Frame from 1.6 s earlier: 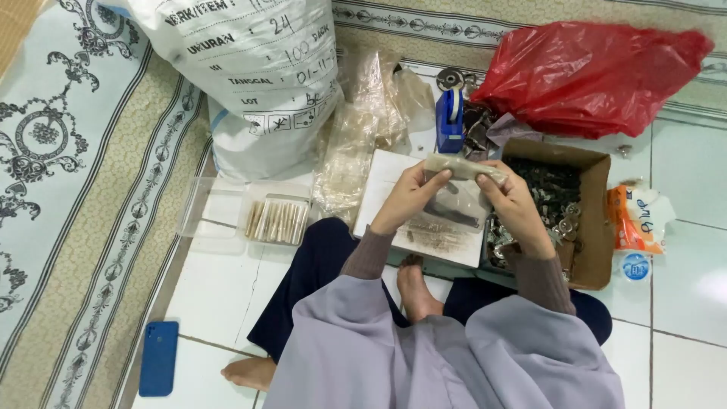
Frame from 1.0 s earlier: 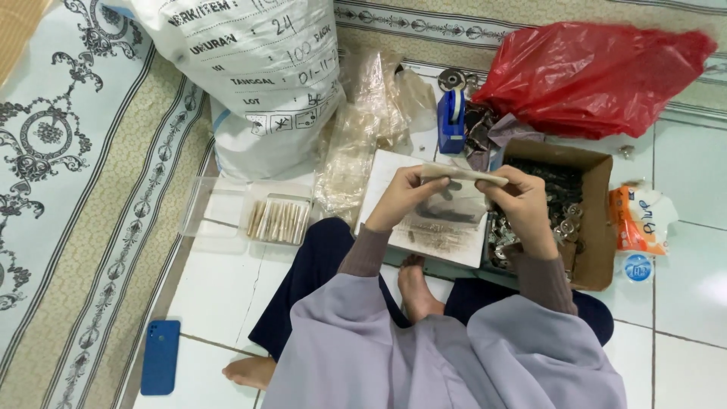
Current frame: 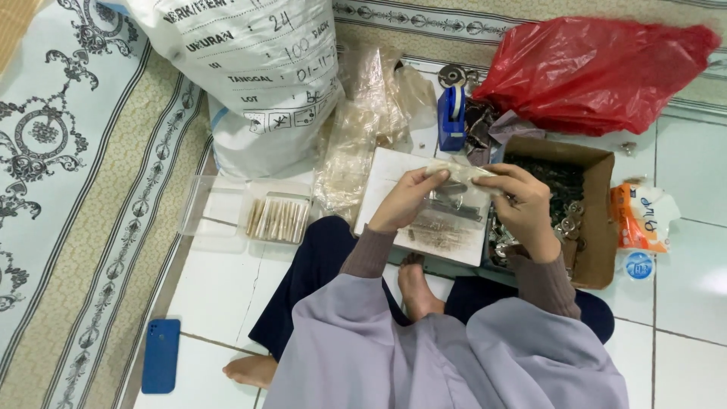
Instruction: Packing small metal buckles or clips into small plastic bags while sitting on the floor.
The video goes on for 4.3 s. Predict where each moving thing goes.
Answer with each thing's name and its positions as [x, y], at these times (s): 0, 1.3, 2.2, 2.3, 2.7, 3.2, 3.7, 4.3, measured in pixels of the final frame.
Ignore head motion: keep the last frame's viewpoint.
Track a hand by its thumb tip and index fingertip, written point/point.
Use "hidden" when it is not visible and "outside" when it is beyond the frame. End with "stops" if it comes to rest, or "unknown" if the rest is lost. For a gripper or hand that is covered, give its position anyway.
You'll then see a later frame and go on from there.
small clear plastic packet of buckles: [459, 185] [442, 183] [397, 201] [398, 202] [398, 206] stops
left hand: [449, 174]/[457, 168] [429, 176]/[429, 175] [388, 195]/[383, 193] [391, 199]/[388, 196] stops
right hand: [495, 185]/[477, 179] [459, 180]/[460, 176] [465, 137]/[472, 135] [462, 137]/[470, 136] [464, 138]/[469, 141] [464, 151]/[467, 155] [462, 159]/[466, 164] [454, 178]/[454, 176]

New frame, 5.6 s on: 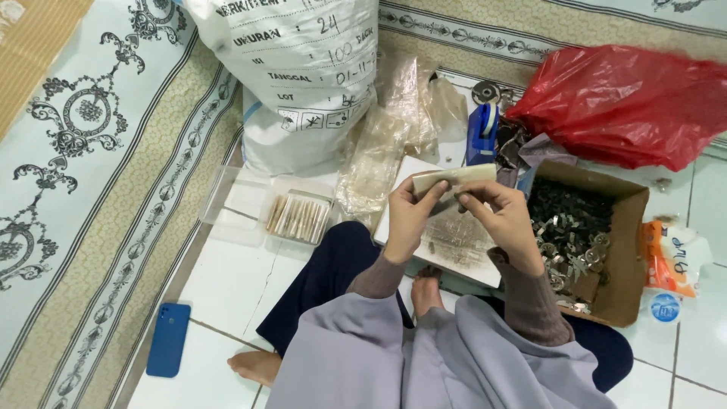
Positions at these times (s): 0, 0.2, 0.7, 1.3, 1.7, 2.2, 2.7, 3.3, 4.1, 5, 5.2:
small clear plastic packet of buckles: [453, 184] [456, 183] [456, 180] [451, 178] [454, 185] [450, 192] [354, 206] [286, 210] [262, 205] [264, 212] [262, 203]
left hand: [448, 186]/[441, 177] [452, 186]/[444, 176] [450, 189]/[443, 180] [440, 187]/[436, 191] [440, 181]/[440, 182] [446, 196]/[438, 182] [352, 212]/[346, 201] [288, 227]/[265, 211] [289, 217]/[269, 208] [281, 222]/[276, 211] [283, 219]/[275, 208]
right hand: [462, 197]/[458, 194] [460, 193]/[458, 190] [457, 184]/[453, 187] [445, 183]/[452, 213] [466, 184]/[525, 150] [451, 180]/[461, 159] [365, 208]/[360, 199] [302, 201]/[294, 199] [267, 187]/[253, 192] [277, 201]/[259, 199] [274, 195]/[266, 171]

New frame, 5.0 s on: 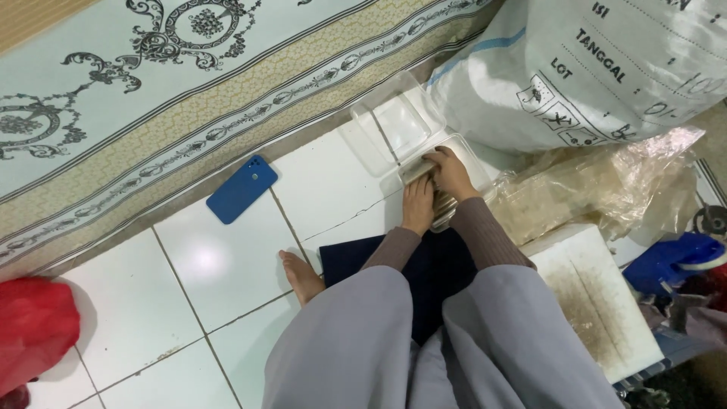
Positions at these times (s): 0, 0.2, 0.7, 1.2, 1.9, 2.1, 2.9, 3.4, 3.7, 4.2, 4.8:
small clear plastic packet of buckles: [420, 169] [429, 163] [432, 169] [431, 171] [442, 175] [444, 174] hidden hidden hidden hidden hidden
left hand: [427, 193]/[432, 180] [431, 192]/[438, 180] [417, 168]/[419, 158] [422, 174]/[423, 167] [424, 181]/[424, 165] [429, 188]/[430, 171] [476, 208]/[467, 180] [562, 276]/[565, 241] [622, 358]/[640, 325] outside outside
right hand: [439, 170]/[425, 154] [445, 166]/[459, 138] [443, 183]/[448, 165] [441, 187]/[431, 176] [450, 186]/[458, 157] [454, 186]/[456, 157] [500, 215]/[524, 191] [599, 309]/[642, 298] outside outside outside

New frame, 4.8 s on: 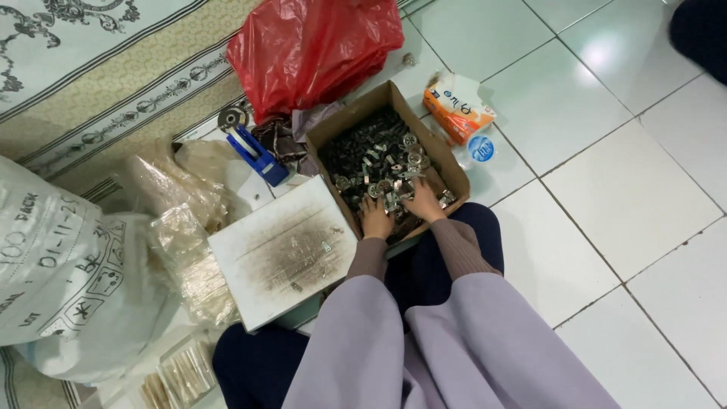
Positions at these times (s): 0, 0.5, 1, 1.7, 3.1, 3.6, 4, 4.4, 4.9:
round silver metal buckle: hidden hidden hidden [380, 191] [319, 253] [314, 254] [312, 248] stops
left hand: [393, 214]/[379, 195] [400, 216]/[386, 199] [400, 216]/[388, 209] [381, 192]/[377, 191] [314, 253]/[307, 248] [311, 259]/[303, 251] [332, 236]/[325, 229] [383, 226]/[373, 205] [387, 219]/[378, 212]
right hand: [401, 198]/[412, 177] [403, 210]/[407, 187] [401, 209]/[404, 197] [397, 181]/[403, 179] [319, 248]/[319, 242] [308, 253]/[310, 245] [347, 218]/[345, 209] [386, 207]/[390, 191] [392, 214]/[393, 206]

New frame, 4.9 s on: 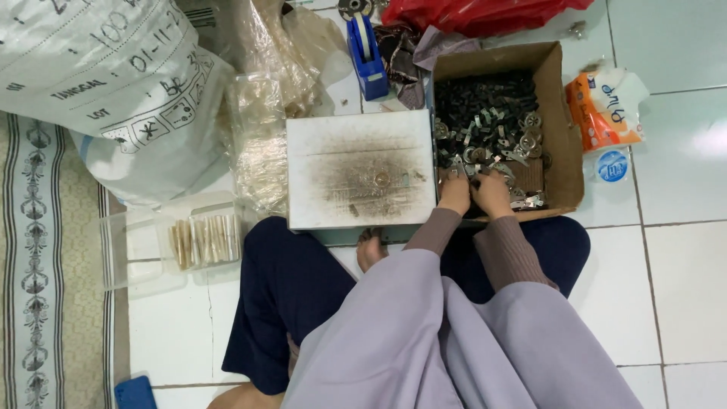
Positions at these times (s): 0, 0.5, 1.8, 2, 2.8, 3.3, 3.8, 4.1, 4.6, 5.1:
round silver metal buckle: [381, 178] [381, 178] [383, 183] [382, 180] [370, 174] [372, 166] stops
round silver metal buckle: hidden hidden hidden hidden [470, 169] [380, 182] stops
left hand: [465, 190]/[459, 178] [461, 193]/[453, 165] [375, 180]/[364, 171] [387, 185]/[372, 173] [381, 179]/[369, 165] [381, 190]/[377, 168] [449, 176]/[445, 157] [482, 166]/[484, 144] [461, 172]/[465, 151] [483, 164]/[484, 157]
right hand: [471, 188]/[475, 180] [473, 167]/[469, 150] [405, 190]/[398, 179] [414, 187]/[407, 170] [466, 173]/[469, 163] [380, 191]/[381, 182] [463, 162]/[463, 151] [496, 166]/[498, 153] [474, 184]/[474, 165] [486, 169]/[487, 160]

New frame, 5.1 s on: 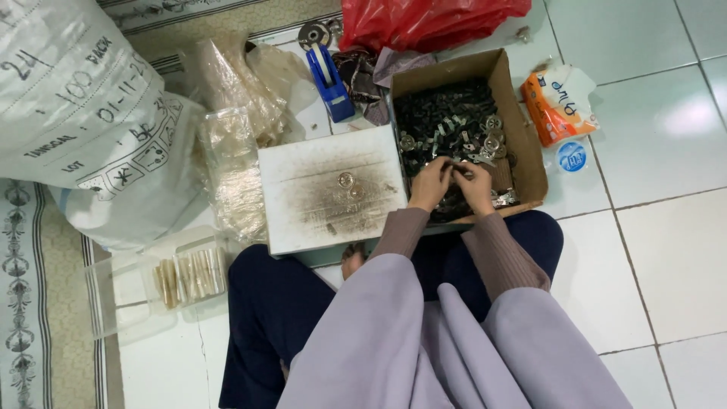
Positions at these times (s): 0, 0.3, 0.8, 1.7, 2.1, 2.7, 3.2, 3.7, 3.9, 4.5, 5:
round silver metal buckle: [345, 180] [345, 180] [345, 180] [345, 180] [345, 180] [345, 180] [345, 180] [357, 181] [351, 182] [359, 194] [355, 196]
round silver metal buckle: [452, 166] [429, 175] [369, 186] stops
round silver metal buckle: hidden hidden hidden hidden hidden [457, 171] [457, 174] [396, 184] [382, 185] [371, 191] [383, 190]
left hand: [450, 169]/[450, 161] [422, 176]/[426, 168] [356, 199]/[347, 181] [465, 182]/[456, 161] [435, 203]/[435, 188] [451, 171]/[449, 175] [453, 181]/[449, 179] [366, 180]/[353, 172] [365, 203]/[348, 182] [366, 202]/[352, 186] [363, 202]/[345, 183]
right hand: [454, 173]/[454, 164] [434, 178]/[432, 171] [376, 191]/[364, 184] [467, 174]/[475, 163] [448, 204]/[446, 186] [463, 176]/[462, 165] [465, 173]/[462, 170] [398, 175]/[400, 174] [382, 177]/[385, 176] [375, 199]/[369, 184] [389, 185]/[387, 166]

